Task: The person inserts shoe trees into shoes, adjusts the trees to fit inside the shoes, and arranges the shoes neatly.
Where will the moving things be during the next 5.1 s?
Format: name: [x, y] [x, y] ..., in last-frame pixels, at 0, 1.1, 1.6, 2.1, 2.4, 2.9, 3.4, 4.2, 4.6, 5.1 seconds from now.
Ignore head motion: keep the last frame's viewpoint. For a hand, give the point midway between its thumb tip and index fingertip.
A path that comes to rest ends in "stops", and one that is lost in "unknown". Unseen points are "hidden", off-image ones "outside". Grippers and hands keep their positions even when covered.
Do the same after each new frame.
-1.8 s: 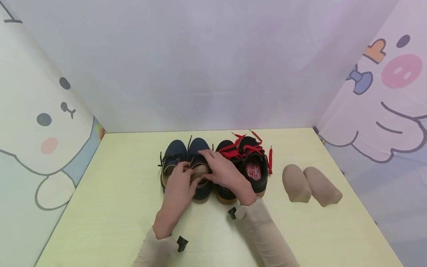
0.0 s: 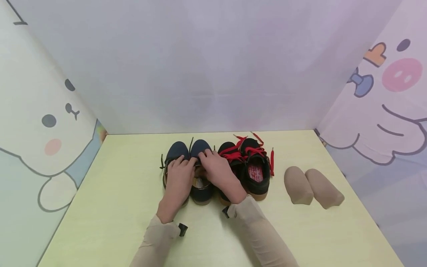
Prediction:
left hand: [195, 166] [195, 168] [194, 167] [197, 167] [208, 166] [221, 168] [225, 167] [223, 164] [223, 164] [229, 161]
right hand: [200, 165] [201, 160] [203, 162] [208, 164] [215, 164] [226, 166] [241, 170] [266, 178] [279, 183] [289, 190]

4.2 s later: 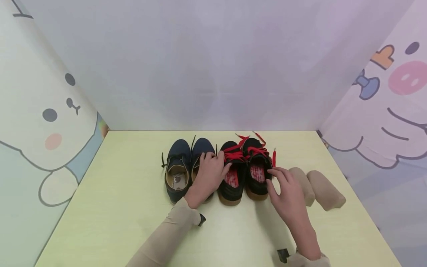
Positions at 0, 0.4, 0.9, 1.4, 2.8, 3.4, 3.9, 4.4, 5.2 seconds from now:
beige shoe tree: [302, 185] [302, 185] [302, 185] [298, 185] [298, 182] [293, 181] [281, 182] [271, 181] [252, 185]
right hand: [270, 179] [283, 184] [292, 192] [297, 196] [302, 190] [300, 190] [289, 190] [279, 192] [256, 193]

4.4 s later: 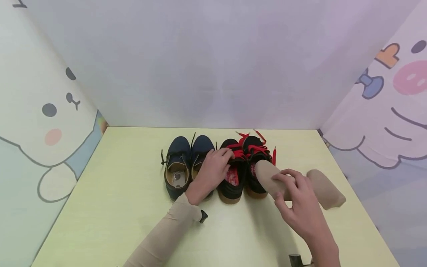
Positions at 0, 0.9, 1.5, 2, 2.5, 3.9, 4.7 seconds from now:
beige shoe tree: [272, 179] [252, 182] [242, 180] [236, 178] [234, 177] [232, 174] [233, 173]
right hand: [279, 190] [256, 192] [246, 188] [239, 185] [236, 179] [231, 171] [235, 170]

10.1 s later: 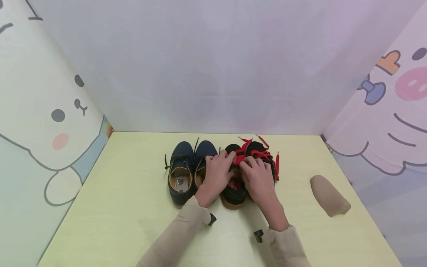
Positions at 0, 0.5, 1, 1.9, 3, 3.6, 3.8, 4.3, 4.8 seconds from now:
left hand: [235, 168] [235, 163] [234, 165] [235, 165] [261, 163] [261, 163] [261, 162] [261, 159] [261, 158]
right hand: [241, 171] [237, 167] [238, 168] [240, 170] [275, 181] [298, 187] [305, 189] [322, 194] [332, 206]

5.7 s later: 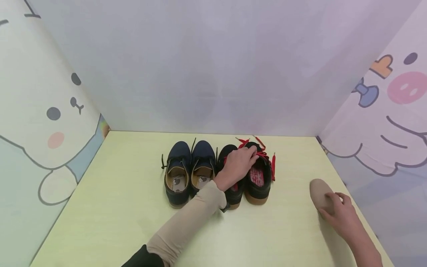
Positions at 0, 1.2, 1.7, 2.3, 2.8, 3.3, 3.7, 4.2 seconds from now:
beige shoe tree: [324, 198] [301, 187] [293, 183] [281, 180] [270, 180] [264, 177] [260, 173] [256, 170]
right hand: [328, 205] [306, 193] [297, 191] [286, 188] [275, 189] [267, 183] [263, 179] [261, 173]

